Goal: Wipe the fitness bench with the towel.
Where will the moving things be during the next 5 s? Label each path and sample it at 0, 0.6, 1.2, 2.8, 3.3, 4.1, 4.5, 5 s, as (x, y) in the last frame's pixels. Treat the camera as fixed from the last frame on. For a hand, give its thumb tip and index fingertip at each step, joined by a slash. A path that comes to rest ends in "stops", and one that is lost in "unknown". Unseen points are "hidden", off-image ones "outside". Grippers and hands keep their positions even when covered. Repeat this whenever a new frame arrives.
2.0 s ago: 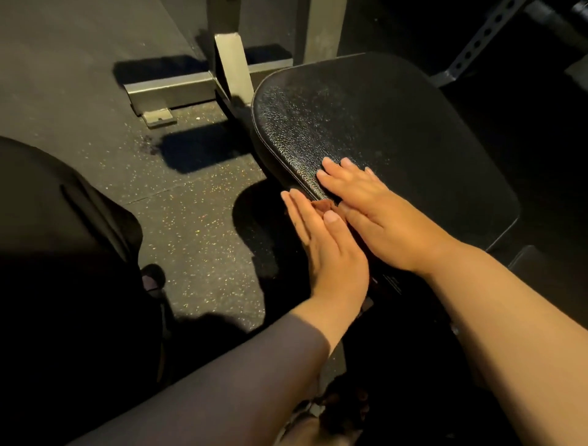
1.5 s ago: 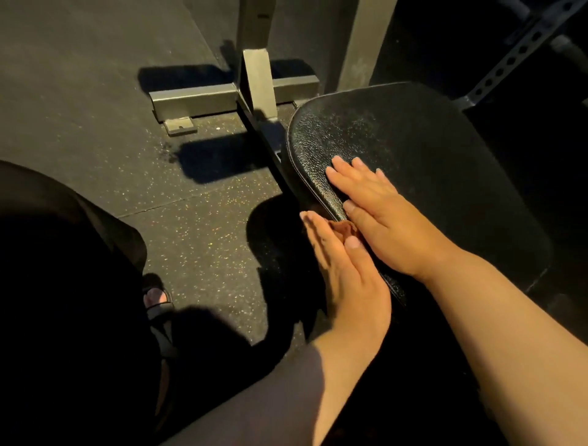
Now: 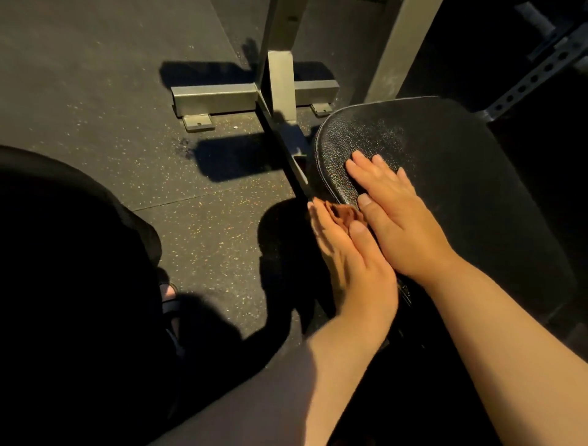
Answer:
reddish-brown towel: (343, 215) (370, 247) (381, 260) (427, 336) (373, 277) (389, 270) (347, 209) (385, 252)
left hand: (351, 221)/(314, 200) (377, 256)/(331, 234) (391, 272)/(339, 249) (425, 370)/(411, 329) (384, 304)/(352, 281) (393, 284)/(347, 264) (340, 215)/(308, 205) (428, 275)/(431, 243)
right hand: (365, 195)/(348, 160) (406, 245)/(387, 210) (420, 262)/(400, 226) (449, 292)/(427, 257) (451, 297)/(427, 261) (449, 294)/(427, 257) (448, 295)/(428, 257) (446, 294)/(428, 252)

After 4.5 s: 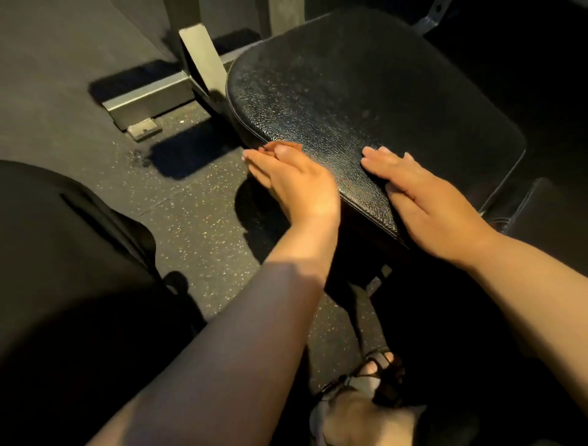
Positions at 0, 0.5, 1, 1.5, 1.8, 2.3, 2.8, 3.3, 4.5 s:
reddish-brown towel: (280, 146) (321, 170) (299, 154) (331, 190) (406, 244) (432, 254) (372, 173) (350, 225) (361, 207)
left hand: (272, 153)/(246, 157) (362, 175)/(360, 146) (346, 140)/(353, 124) (328, 135)/(348, 116) (356, 168)/(371, 146) (350, 174)/(364, 155) (347, 169)/(362, 150) (345, 175)/(359, 155) (343, 173)/(357, 158)
right hand: (393, 189)/(364, 160) (391, 189)/(360, 155) (383, 174)/(381, 126) (334, 201)/(341, 159) (408, 251)/(422, 209) (431, 262)/(432, 222) (344, 201)/(368, 158) (362, 194)/(384, 169) (365, 206)/(377, 180)

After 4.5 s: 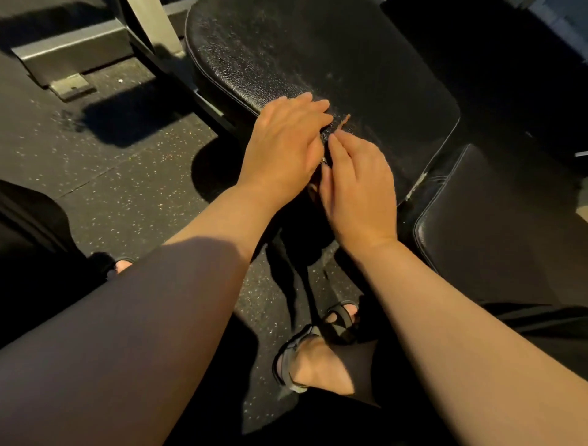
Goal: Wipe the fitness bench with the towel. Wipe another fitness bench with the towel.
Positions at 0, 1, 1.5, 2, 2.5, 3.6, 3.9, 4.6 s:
reddish-brown towel: (328, 166) (321, 123) (338, 113) (295, 49) outside hidden hidden hidden
left hand: (312, 133)/(324, 119) (303, 123)/(300, 98) (262, 78)/(255, 34) (224, 54)/(214, 8) outside unknown
right hand: (332, 165)/(342, 140) (321, 127)/(317, 138) (348, 71)/(343, 90) (307, 5)/(302, 25) outside unknown

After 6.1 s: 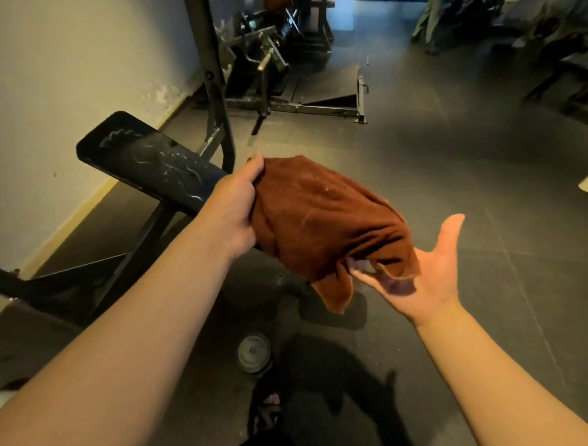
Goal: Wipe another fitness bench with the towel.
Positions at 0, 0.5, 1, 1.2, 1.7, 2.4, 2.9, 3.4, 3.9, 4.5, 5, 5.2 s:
reddish-brown towel: (326, 225) (293, 190) (291, 165) (295, 153) (316, 149) (335, 144) (329, 160) (324, 184) (333, 239) (356, 232) (349, 236) (349, 237)
left hand: (262, 154)/(285, 167) (238, 140)/(247, 149) (245, 147)/(248, 133) (248, 140)/(250, 142) (303, 122)/(316, 131) (324, 130)/(326, 133) (309, 149)/(312, 152) (311, 187)/(314, 181) (323, 249)/(326, 245) (357, 248)/(362, 236) (352, 243)/(355, 237) (357, 242)/(363, 232)
right hand: (446, 208)/(355, 211) (350, 181)/(343, 186) (344, 161)/(340, 152) (344, 142)/(354, 158) (306, 134)/(313, 136) (338, 129)/(336, 137) (347, 143)/(340, 147) (335, 189)/(333, 184) (347, 248)/(345, 242) (361, 233)/(367, 225) (358, 230)/(360, 223) (363, 229)/(366, 225)

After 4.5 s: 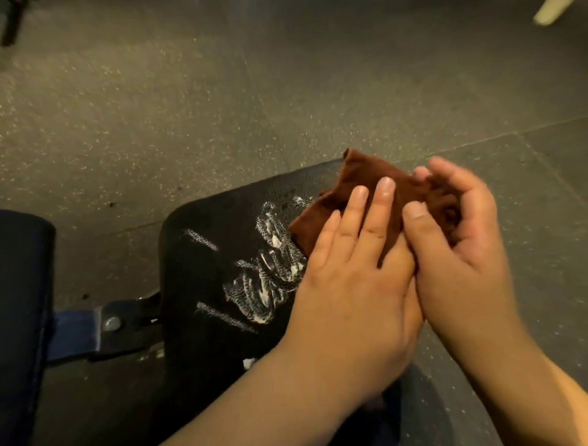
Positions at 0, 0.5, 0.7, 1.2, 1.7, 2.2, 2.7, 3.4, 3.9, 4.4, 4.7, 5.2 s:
reddish-brown towel: (372, 207) (349, 236) (347, 239) (344, 210) (347, 202) (332, 189) (331, 183) (349, 225) (333, 230) (325, 198) (331, 267) (306, 277)
left hand: (414, 285)/(406, 216) (381, 273)/(375, 233) (404, 258)/(402, 196) (391, 216)/(366, 158) (399, 214)/(371, 156) (382, 199)/(356, 144) (376, 204)/(358, 149) (385, 251)/(374, 180) (386, 269)/(374, 191) (377, 224)/(351, 162) (378, 316)/(355, 227) (354, 326)/(332, 245)
right hand: (408, 208)/(426, 160) (384, 197)/(376, 160) (421, 189)/(411, 159) (414, 193)/(387, 171) (421, 196)/(397, 169) (409, 200)/(393, 165) (393, 218)/(392, 174) (407, 222)/(401, 181) (393, 229)/(390, 188) (389, 227)/(389, 184) (395, 221)/(390, 181) (386, 229)/(376, 189)

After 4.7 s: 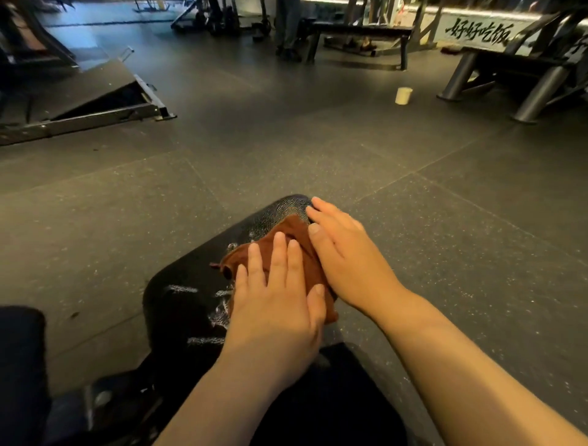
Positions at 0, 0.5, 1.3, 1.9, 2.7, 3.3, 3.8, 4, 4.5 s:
reddish-brown towel: (280, 267) (266, 282) (258, 256) (258, 278) (254, 292) (253, 288) (251, 299) (249, 265) (251, 281)
left hand: (316, 283)/(291, 239) (306, 300)/(280, 257) (291, 252)/(271, 220) (294, 272)/(274, 234) (300, 309)/(279, 273) (280, 279)/(267, 243) (285, 294)/(269, 257) (279, 252)/(258, 224) (280, 263)/(260, 231)
right hand: (313, 226)/(305, 206) (312, 236)/(298, 214) (306, 246)/(294, 224) (306, 245)/(294, 224) (298, 247)/(290, 225) (297, 245)/(290, 223) (297, 246)/(291, 222) (298, 249)/(292, 225) (295, 251)/(285, 227)

